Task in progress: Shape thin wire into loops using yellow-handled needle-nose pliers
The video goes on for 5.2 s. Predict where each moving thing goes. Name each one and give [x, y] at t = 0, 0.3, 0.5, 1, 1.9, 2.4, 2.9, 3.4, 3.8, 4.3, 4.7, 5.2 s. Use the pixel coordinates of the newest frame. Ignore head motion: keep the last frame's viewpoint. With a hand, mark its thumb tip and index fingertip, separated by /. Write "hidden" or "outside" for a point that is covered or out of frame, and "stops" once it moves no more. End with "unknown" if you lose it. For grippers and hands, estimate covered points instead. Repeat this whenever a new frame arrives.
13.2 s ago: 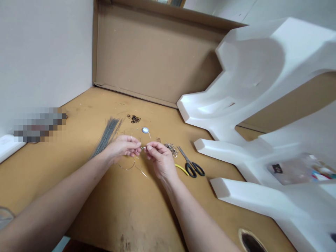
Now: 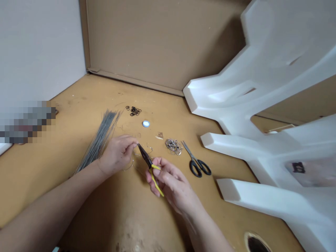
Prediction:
thin metal wire: [138, 144] [137, 144] [137, 144] [136, 145] [136, 145] [137, 152] [135, 159] [136, 158] [136, 158] [137, 155] [140, 155] [141, 154]
yellow-handled needle-nose pliers: [150, 165] [149, 165] [149, 165] [147, 165] [161, 161] [155, 168] [154, 173] [155, 173] [155, 173] [156, 171] stops
left hand: [135, 142]/[139, 147] [135, 142]/[137, 148] [134, 143]/[137, 149] [135, 145]/[134, 150] [134, 139]/[132, 144] [135, 148]/[132, 152] [135, 155]/[135, 158] [136, 156]/[135, 157] [137, 155]/[135, 157] [137, 151]/[134, 156] stops
right hand: [153, 167]/[154, 167] [152, 165]/[153, 166] [150, 166]/[153, 167] [146, 165]/[149, 167] [158, 168]/[162, 162] [154, 176]/[150, 164] [157, 183]/[148, 171] [159, 181]/[149, 170] [160, 179]/[149, 169] [162, 176]/[148, 166] [165, 178]/[153, 165] [164, 178]/[154, 165]

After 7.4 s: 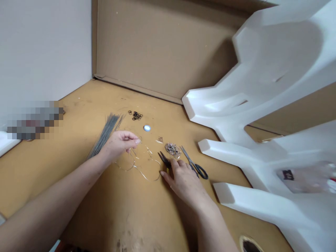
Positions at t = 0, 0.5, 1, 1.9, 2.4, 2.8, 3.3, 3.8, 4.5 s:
thin metal wire: [144, 146] [145, 148] [148, 151] [150, 154] [150, 155] [151, 149] [141, 166] [148, 161] [153, 158]
yellow-handled needle-nose pliers: [169, 165] [162, 158] stops
left hand: [140, 141]/[138, 142] [142, 142]/[139, 143] [143, 144]/[139, 147] [146, 150]/[145, 155] [146, 152]/[145, 154] [150, 152]/[146, 157] [141, 150]/[140, 151] [146, 159]/[145, 162] [147, 157]/[146, 157]
right hand: [164, 170]/[167, 165] [155, 152]/[145, 163] [152, 157]/[150, 160] [154, 157]/[152, 161] [155, 156]/[155, 161] [161, 153]/[161, 158] [162, 152]/[156, 155] [151, 162]/[148, 165] [163, 154]/[163, 157]

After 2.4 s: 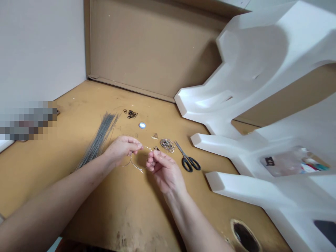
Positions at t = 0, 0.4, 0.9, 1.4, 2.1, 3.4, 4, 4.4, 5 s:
thin metal wire: [146, 148] [147, 143] [138, 160] [144, 155] [150, 152] [147, 160] [144, 165] [141, 166] [137, 157]
left hand: [143, 147]/[141, 148] [146, 146]/[142, 151] [137, 145]/[136, 146] [142, 153]/[141, 155] [143, 152]/[143, 151] [140, 149]/[138, 149] [139, 147]/[136, 148] [139, 146]/[135, 148] [133, 140]/[131, 142]
right hand: [151, 149]/[151, 154] [156, 146]/[157, 151] [158, 145]/[151, 149] [147, 154]/[145, 159] [158, 147]/[158, 151] [156, 151]/[156, 154] [152, 155]/[152, 158] [149, 155]/[148, 159] [148, 155]/[147, 152]

